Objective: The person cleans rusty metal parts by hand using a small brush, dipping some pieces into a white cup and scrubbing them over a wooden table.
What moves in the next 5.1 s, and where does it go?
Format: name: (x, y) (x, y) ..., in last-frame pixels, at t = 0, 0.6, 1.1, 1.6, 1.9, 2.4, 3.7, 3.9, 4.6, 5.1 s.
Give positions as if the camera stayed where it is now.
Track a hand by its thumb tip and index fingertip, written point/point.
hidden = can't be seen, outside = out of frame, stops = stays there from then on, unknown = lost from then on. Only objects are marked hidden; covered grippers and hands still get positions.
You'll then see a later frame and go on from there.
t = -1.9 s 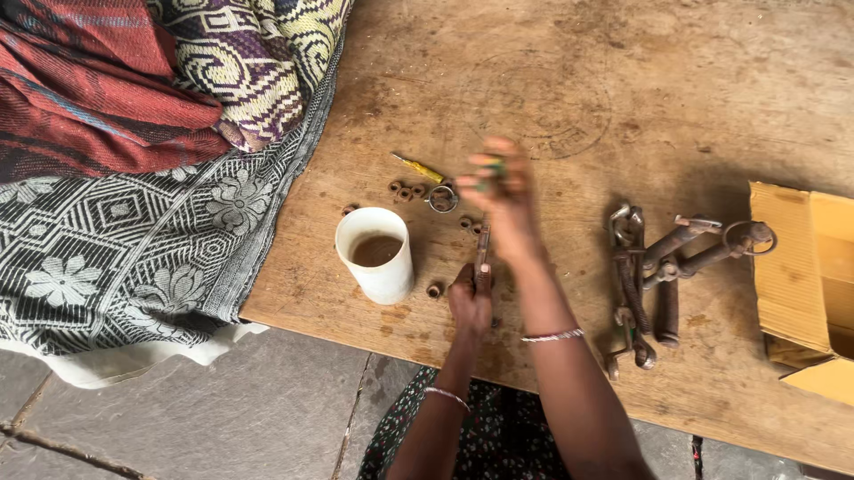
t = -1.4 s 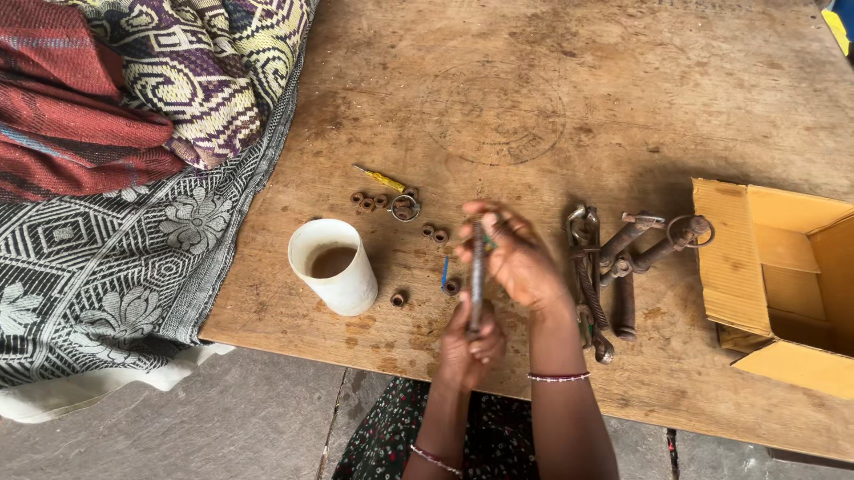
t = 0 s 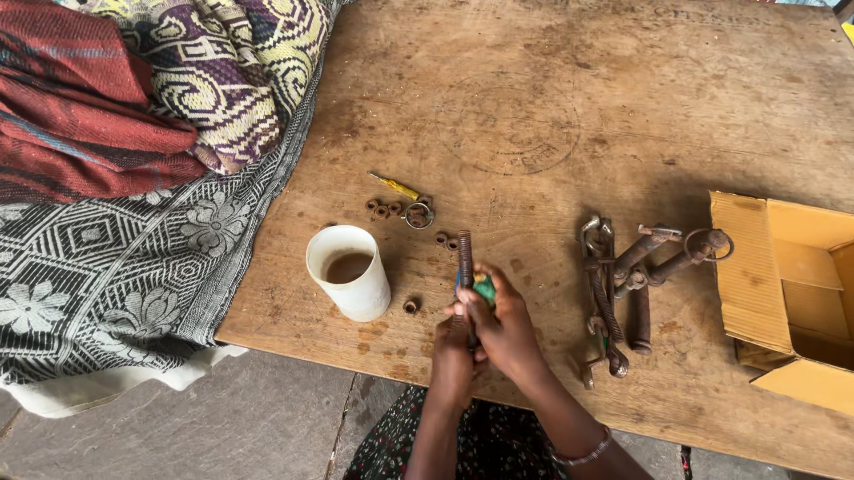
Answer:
long rusty hex bolt: (464, 289) (458, 289) (495, 300) (496, 295) (485, 294) (459, 289) (465, 325) (453, 327) (447, 346) (450, 349)
green and yellow scrub pad: (483, 287) (472, 293) (538, 226) (520, 259) (499, 272) (473, 298) (487, 325) (489, 329) (463, 355) (470, 354)
left hand: (456, 309)/(479, 338) (449, 301)/(471, 333) (476, 314)/(481, 346) (484, 314)/(499, 353) (474, 310)/(487, 346) (455, 307)/(482, 329) (449, 299)/(468, 332) (425, 296)/(442, 335) (371, 317)/(406, 354) (377, 316)/(410, 348)
right hand: (463, 288)/(467, 259) (460, 284)/(463, 253) (515, 222)/(502, 219) (521, 227)/(500, 260) (474, 266)/(474, 274) (461, 312)/(463, 301) (486, 335)/(476, 313) (476, 333)/(483, 317) (456, 397)/(470, 373) (459, 374)/(468, 359)

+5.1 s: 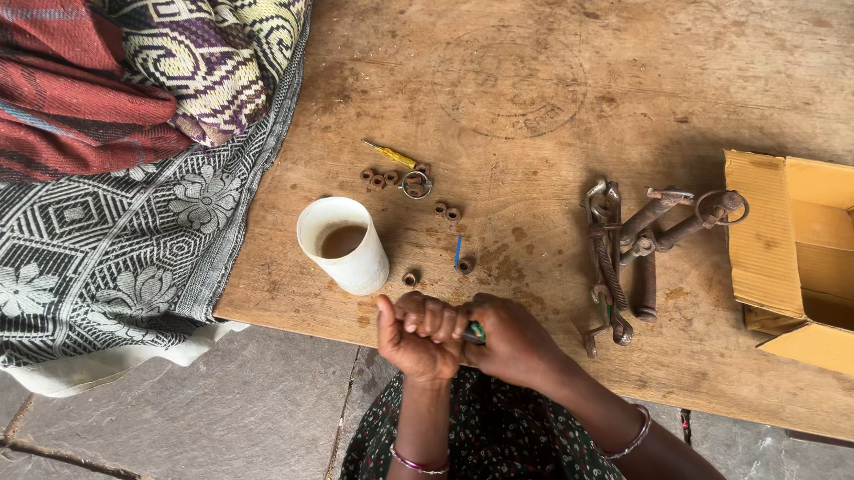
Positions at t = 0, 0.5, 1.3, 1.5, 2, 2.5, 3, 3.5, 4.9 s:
long rusty hex bolt: (454, 327) (485, 298) (488, 300) (484, 297) (482, 294) (490, 296) (476, 306) (477, 341) (487, 351)
green and yellow scrub pad: (475, 331) (551, 283) (519, 296) (512, 286) (537, 281) (522, 273) (493, 289) (496, 292) (516, 304)
left hand: (376, 296)/(412, 328) (408, 275)/(423, 294) (498, 298)/(500, 284) (498, 302)/(491, 285) (487, 300)/(491, 286) (500, 306)/(495, 289) (482, 298)/(496, 290) (464, 294)/(478, 263) (497, 294)/(500, 280)
right hand: (464, 351)/(473, 336) (525, 303)/(515, 295) (517, 286)/(522, 262) (509, 288)/(504, 277) (526, 268)/(515, 265) (537, 272)/(520, 258) (498, 289)/(481, 288) (478, 288)/(482, 276) (491, 301)/(502, 290)

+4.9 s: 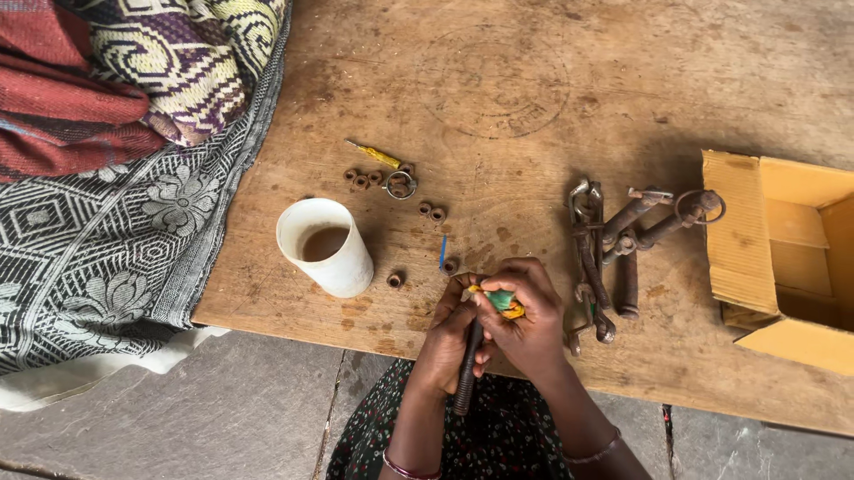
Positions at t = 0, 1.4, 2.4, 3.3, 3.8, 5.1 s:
long rusty hex bolt: (471, 349) (471, 343) (464, 343) (455, 334) (455, 335) (494, 293)
green and yellow scrub pad: (499, 301) (507, 293) (491, 297) (497, 289) (497, 289) (532, 257)
left hand: (480, 292)/(484, 279) (468, 285)/(480, 273) (463, 287)/(479, 276) (473, 293)/(474, 272) (462, 291)/(467, 280) (469, 298)/(484, 328)
right hand: (475, 299)/(485, 288) (477, 285)/(487, 279) (473, 295)/(477, 284) (478, 288)/(485, 277) (477, 288)/(487, 276) (509, 257)/(505, 269)

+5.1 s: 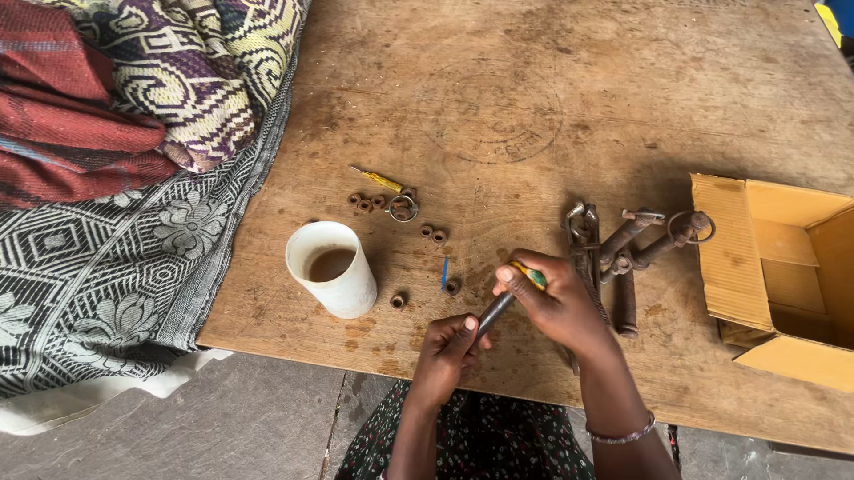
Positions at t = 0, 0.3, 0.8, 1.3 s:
long rusty hex bolt: (494, 311) (490, 295) (475, 315) (494, 279)
green and yellow scrub pad: (530, 275) (527, 261) (489, 293) (509, 274)
right hand: (507, 274)/(504, 287) (536, 235)/(510, 260) (503, 280)/(470, 282) (500, 261)/(488, 259)

